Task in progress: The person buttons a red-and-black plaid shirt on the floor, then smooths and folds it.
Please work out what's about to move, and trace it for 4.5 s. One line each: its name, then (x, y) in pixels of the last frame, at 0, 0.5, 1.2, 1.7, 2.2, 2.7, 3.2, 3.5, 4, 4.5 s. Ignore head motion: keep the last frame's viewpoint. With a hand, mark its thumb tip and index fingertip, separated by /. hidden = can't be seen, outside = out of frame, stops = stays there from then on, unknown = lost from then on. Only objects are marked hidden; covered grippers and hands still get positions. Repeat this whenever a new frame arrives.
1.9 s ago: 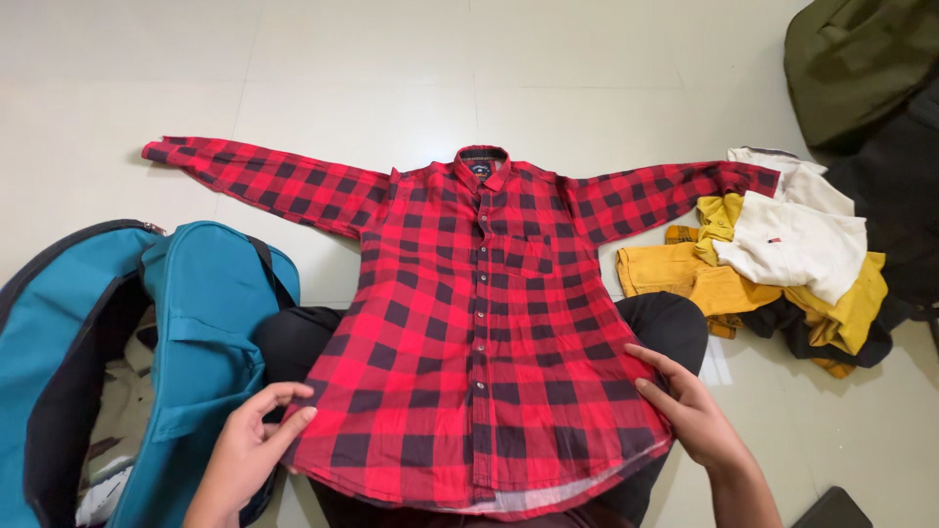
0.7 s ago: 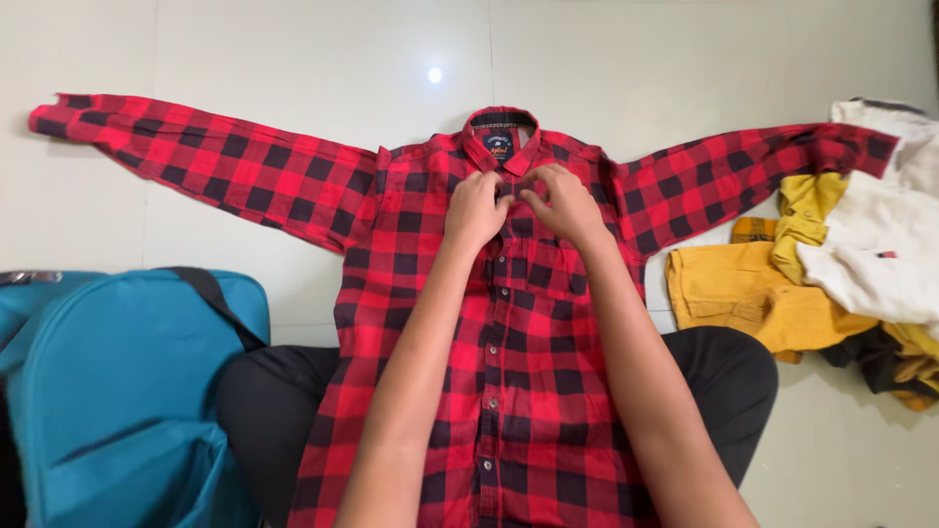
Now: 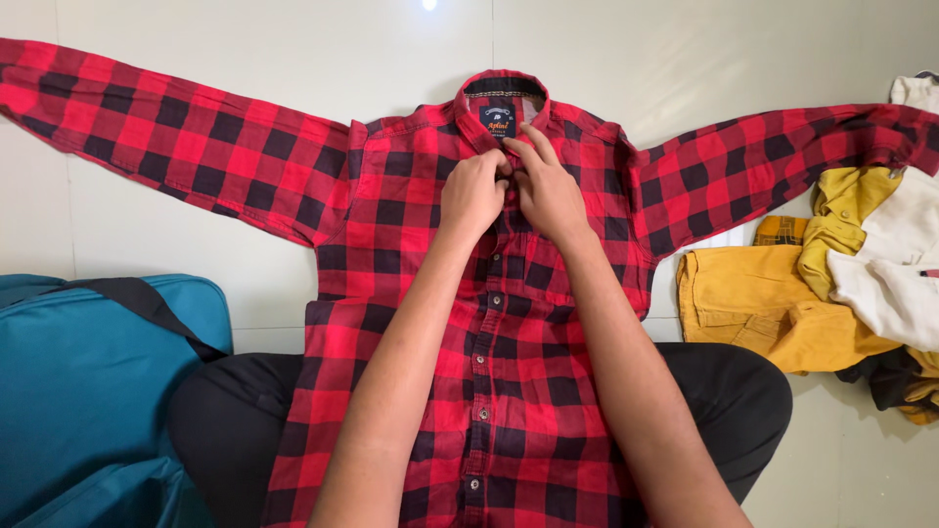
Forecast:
left hand: (504, 183)/(503, 171) (512, 197)/(492, 168) (509, 185)/(490, 168) (513, 193)/(496, 153) (504, 158)/(498, 159) (504, 167)/(497, 163) (504, 160)/(498, 157) (506, 163)/(503, 160) stops
right hand: (523, 177)/(507, 140) (519, 174)/(519, 135) (527, 161)/(529, 149) (527, 160)/(528, 154) (531, 158)/(535, 153) (532, 169)/(532, 163) (522, 175)/(519, 168) (519, 176)/(518, 166) (520, 170)/(524, 165) (520, 171)/(527, 162)

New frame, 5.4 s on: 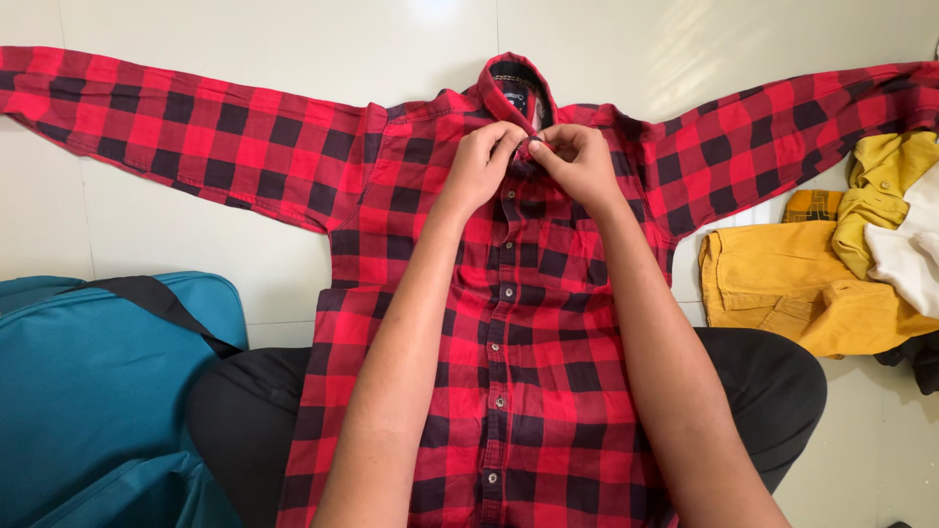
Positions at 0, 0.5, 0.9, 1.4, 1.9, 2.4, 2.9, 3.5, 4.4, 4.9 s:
red-and-black plaid shirt: (502, 317) (501, 318) (501, 318) (502, 319) (502, 316) (502, 315) (503, 309) (505, 301) (510, 266) (514, 224)
left hand: (519, 130)/(524, 135) (519, 145)/(521, 136) (520, 143)/(523, 135) (518, 140)/(521, 132) (519, 135)/(520, 125) (518, 131)/(520, 122) (487, 152)/(456, 108) (475, 146)/(447, 147) (489, 159)/(454, 90) (487, 126)/(444, 57)
right hand: (532, 145)/(533, 144) (534, 142)/(534, 141) (534, 139)/(537, 137) (532, 140)/(536, 138) (532, 135)/(535, 133) (530, 132)/(533, 133) (549, 181)/(589, 117) (546, 181)/(578, 133) (525, 215)/(578, 114) (536, 161)/(574, 62)

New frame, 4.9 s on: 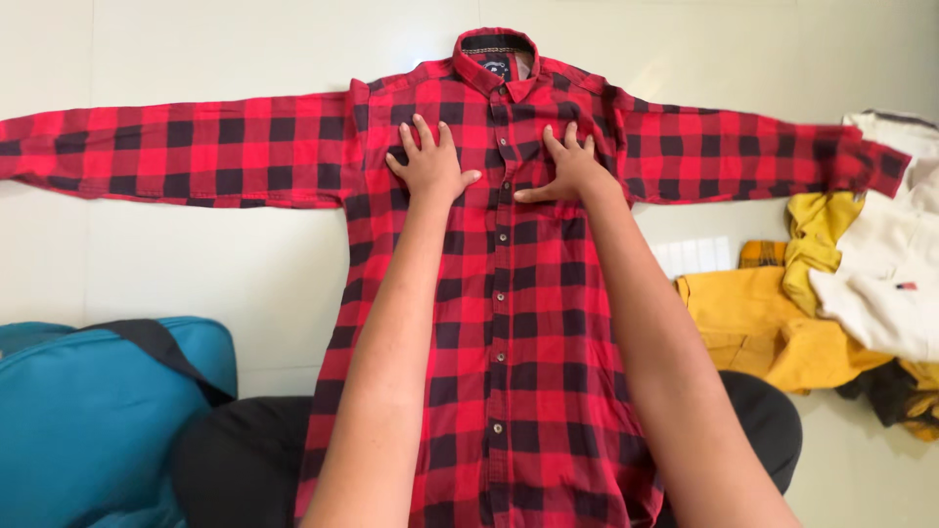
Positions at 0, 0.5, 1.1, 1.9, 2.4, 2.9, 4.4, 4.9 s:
red-and-black plaid shirt: (502, 265) (501, 177) (501, 159) (545, 177) (523, 216) (522, 217) (477, 219) (408, 203)
left hand: (477, 179)/(440, 122) (476, 90)/(435, 31) (470, 68)/(435, 10) (379, 353)/(363, 324) (377, 377)/(371, 345) (360, 375)/(347, 369) (311, 336)/(299, 327) (287, 315)/(206, 301)
right hand: (521, 209)/(551, 128) (512, 125)/(546, 35) (505, 112)/(533, 24) (601, 392)/(587, 340) (565, 389)/(569, 357) (572, 381)/(574, 363) (577, 364)/(580, 350) (533, 435)/(515, 414)

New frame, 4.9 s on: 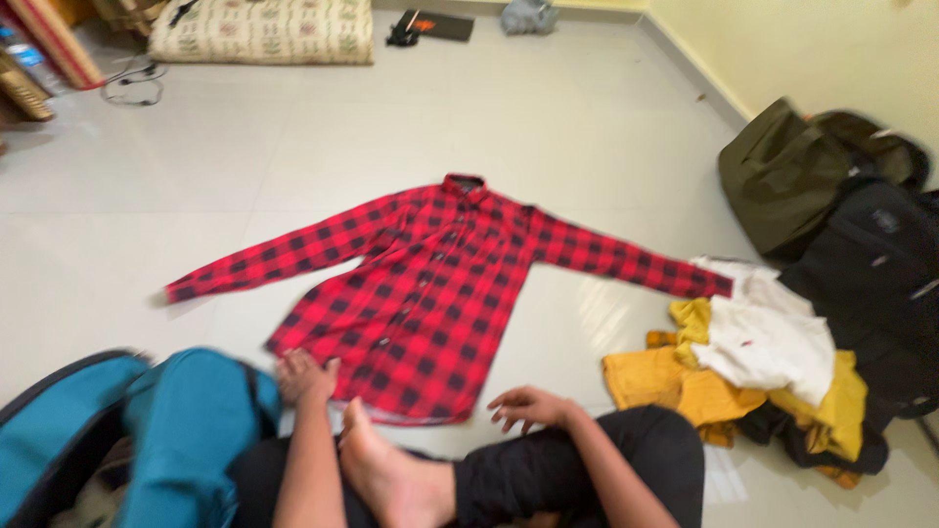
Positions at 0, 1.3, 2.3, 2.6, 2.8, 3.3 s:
red-and-black plaid shirt: (423, 285) (380, 266) (380, 267) stops
left hand: (339, 352)/(294, 338) (395, 340)/(376, 305) (368, 390)/(337, 360) (362, 389)/(332, 364) (356, 382)/(322, 371) (358, 386)/(336, 379)
right hand: (501, 415)/(490, 412) (536, 356)/(529, 346) (525, 334)/(529, 320) (556, 363)/(563, 330) (548, 379)/(553, 359) (556, 378)/(567, 369)

